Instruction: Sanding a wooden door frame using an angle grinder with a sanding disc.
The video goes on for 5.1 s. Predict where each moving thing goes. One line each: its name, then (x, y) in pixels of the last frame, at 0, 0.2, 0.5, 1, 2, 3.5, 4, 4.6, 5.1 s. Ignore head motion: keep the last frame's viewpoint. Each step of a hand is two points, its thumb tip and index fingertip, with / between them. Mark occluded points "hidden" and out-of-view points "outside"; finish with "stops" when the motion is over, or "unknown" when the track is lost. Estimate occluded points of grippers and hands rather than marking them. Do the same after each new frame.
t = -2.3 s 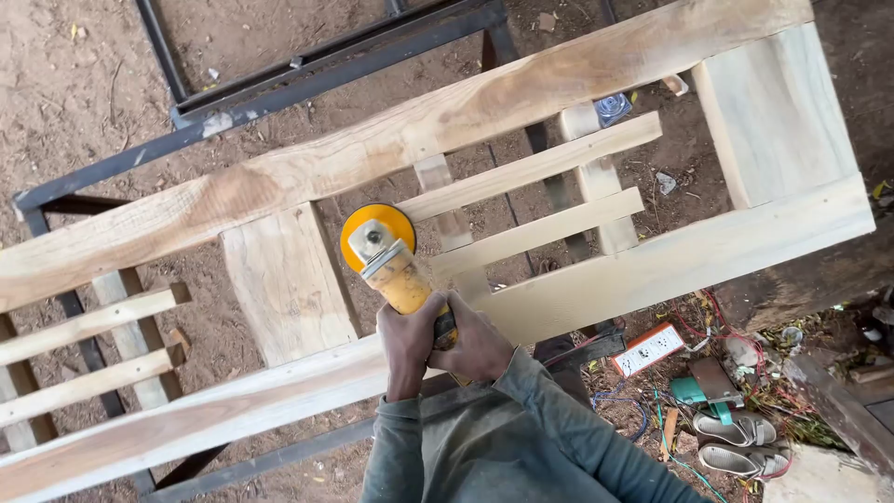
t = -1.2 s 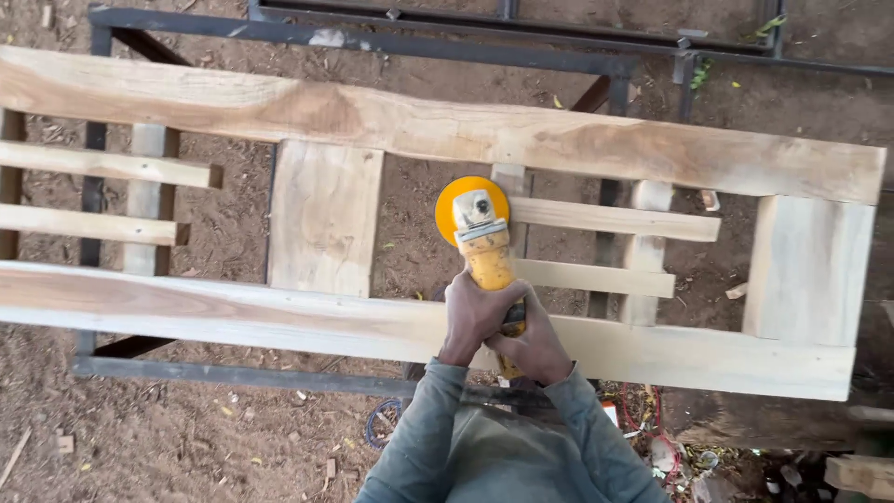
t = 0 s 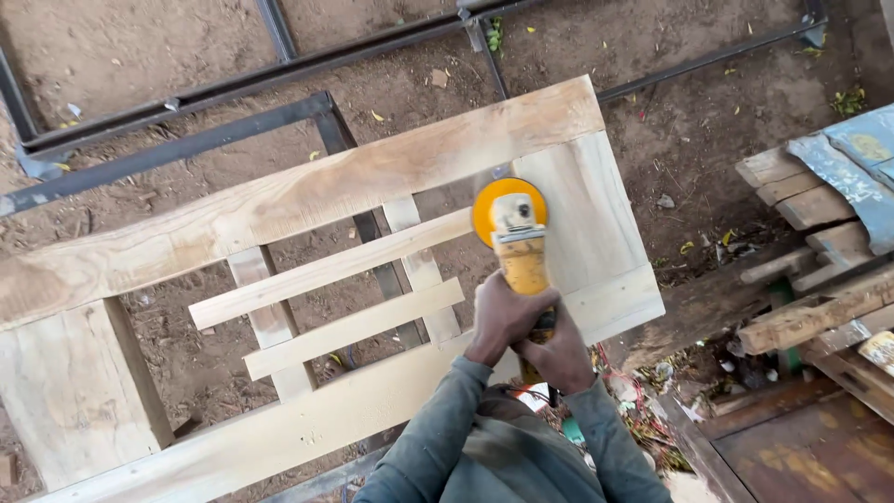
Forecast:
yellow angle grinder with sanding disc: (521, 257) (540, 256) (432, 272) (390, 263) (333, 280) (255, 308) (326, 321) (472, 287) (502, 278)
left hand: (551, 290)/(531, 280) (568, 297)/(542, 281) (469, 309)/(449, 300) (420, 301)/(407, 297) (367, 315)/(359, 314) (301, 328)/(292, 325) (366, 340)/(364, 341) (506, 319)/(491, 310) (531, 320)/(508, 304)
right hand: (512, 341)/(530, 305) (520, 344)/(539, 304) (424, 360)/(444, 320) (367, 353)/(395, 308) (318, 373)/(347, 321) (300, 396)/(304, 339) (344, 413)/(357, 351) (478, 380)/(488, 341) (488, 368)/(509, 331)

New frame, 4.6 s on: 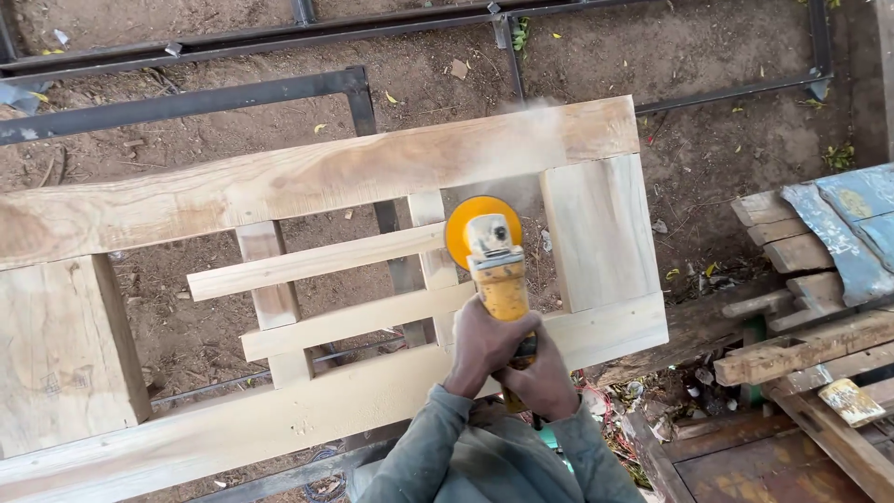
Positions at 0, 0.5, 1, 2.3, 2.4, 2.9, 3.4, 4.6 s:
yellow angle grinder with sanding disc: (499, 279) (530, 275) (451, 259) (365, 274) (352, 273) (217, 311) (241, 295) (467, 287)
left hand: (533, 314)/(516, 304) (557, 319)/(532, 301) (479, 303)/(463, 294) (398, 318)/(390, 311) (386, 317)/(378, 313) (271, 328)/(268, 327) (296, 321)/(290, 321) (505, 326)/(490, 320)
right hand: (491, 369)/(504, 334) (504, 359)/(527, 327) (425, 346)/(452, 306) (343, 372)/(375, 321) (331, 375)/(364, 321) (245, 406)/(275, 336) (261, 402)/(299, 324) (459, 380)/(482, 335)

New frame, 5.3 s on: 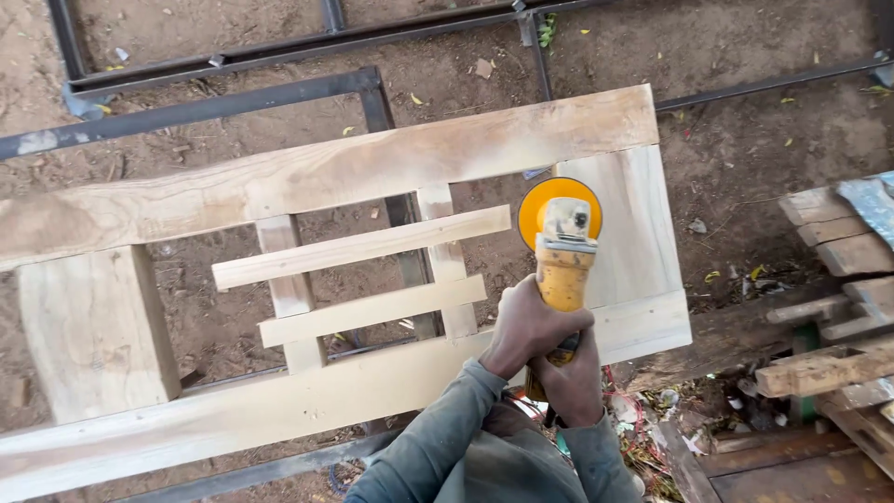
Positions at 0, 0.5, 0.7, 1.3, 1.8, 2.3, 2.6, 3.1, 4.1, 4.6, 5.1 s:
yellow angle grinder with sanding disc: (563, 265) (488, 264) (483, 263) (424, 274) (285, 305) (356, 268) (344, 275) (332, 316) (578, 275) (457, 275) (440, 274)
left hand: (587, 315)/(565, 296) (515, 308)/(498, 298) (510, 306)/(496, 300) (456, 320)/(442, 312) (330, 329)/(323, 327) (393, 306)/(381, 296) (374, 315)/(362, 306) (374, 343)/(368, 338) (609, 328)/(585, 312) (494, 324)/(478, 309) (470, 322)/(459, 313)
right hand: (528, 350)/(556, 319) (460, 350)/(489, 312) (456, 346)/(480, 305) (400, 370)/(423, 325) (296, 400)/(329, 337) (368, 373)/(382, 318) (364, 375)/(376, 320) (341, 416)/(367, 350) (554, 371)/(578, 336) (431, 371)/(464, 329) (406, 367)/(447, 318)

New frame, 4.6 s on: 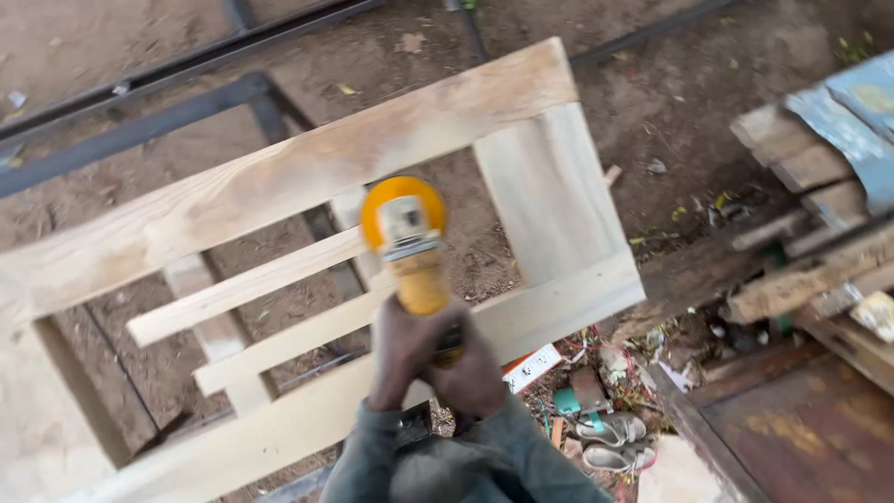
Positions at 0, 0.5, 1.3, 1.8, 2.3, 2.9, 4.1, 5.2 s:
yellow angle grinder with sanding disc: (415, 268) (397, 272) (332, 316) (412, 272) (361, 288) (224, 378) (334, 361) (570, 228)
left hand: (458, 306)/(443, 294) (434, 310)/(426, 303) (377, 341)/(371, 336) (450, 308)/(437, 304) (402, 324)/(393, 317) (281, 388)/(279, 382) (381, 378)/(377, 371) (606, 267)/(576, 253)
right hand: (411, 364)/(436, 316) (385, 367)/(417, 310) (346, 405)/(375, 347) (401, 366)/(428, 318) (360, 387)/(384, 331) (259, 468)/(281, 393) (364, 454)/(375, 386) (557, 327)/(574, 286)

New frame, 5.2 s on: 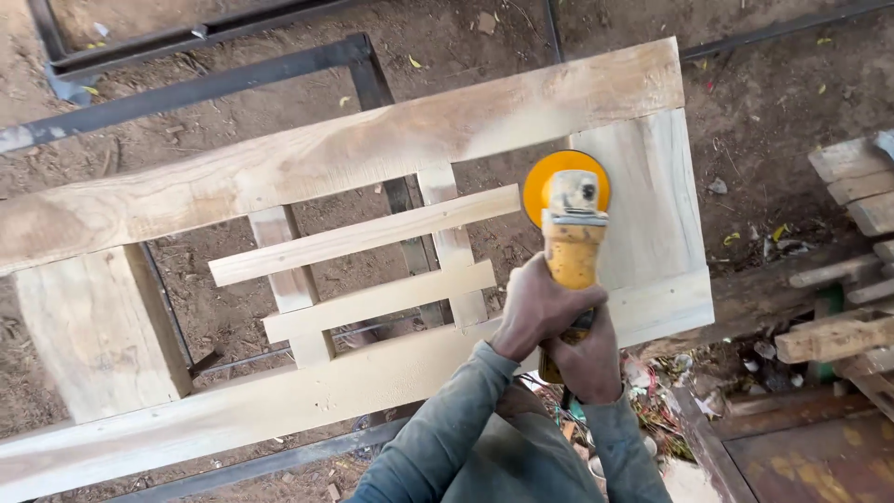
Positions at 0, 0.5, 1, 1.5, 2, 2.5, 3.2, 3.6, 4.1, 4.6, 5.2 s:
yellow angle grinder with sanding disc: (573, 242) (499, 230) (470, 230) (340, 285) (225, 321) (279, 328) (501, 282) (554, 245) (513, 233) (462, 243) (247, 334)
left hand: (597, 285)/(573, 266) (532, 275)/(505, 262) (498, 276)/(476, 259) (371, 320)/(368, 311) (276, 343)/(271, 335) (328, 347)/(325, 344) (538, 320)/(522, 313) (586, 298)/(558, 273) (548, 284)/(524, 273) (495, 297)/(473, 285) (292, 354)/(291, 350)
right hand: (540, 330)/(565, 295) (474, 324)/(500, 283) (446, 327)/(467, 284) (345, 384)/(373, 330) (239, 421)/(269, 351) (294, 423)/(325, 356) (489, 374)/(512, 331) (519, 342)/(552, 301) (489, 330)/(511, 288) (445, 339)/(468, 293) (264, 427)/(296, 360)

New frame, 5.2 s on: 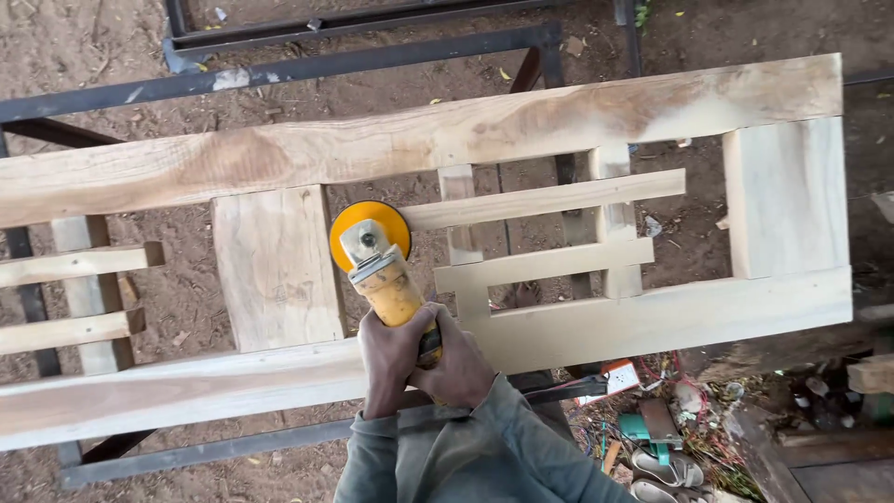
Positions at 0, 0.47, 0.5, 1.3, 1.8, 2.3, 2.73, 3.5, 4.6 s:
yellow angle grinder with sanding disc: (387, 286) (441, 285) (448, 282) (698, 237) (598, 238) (578, 237) (567, 231) (380, 285) (603, 237)
left hand: (429, 307)/(418, 309) (478, 312)/(466, 311) (486, 311)/(473, 310) (739, 277)/(698, 260) (639, 277)/(608, 269) (617, 278)/(592, 271) (600, 281)/(573, 268) (425, 309)/(409, 307) (647, 280)/(617, 277)
right hand: (402, 371)/(425, 316) (451, 371)/(476, 319) (457, 371)/(482, 319) (652, 322)/(677, 292) (563, 321)/(582, 285) (540, 318)/(561, 284) (531, 322)/(548, 284) (393, 379)/(420, 313) (582, 333)/(590, 297)

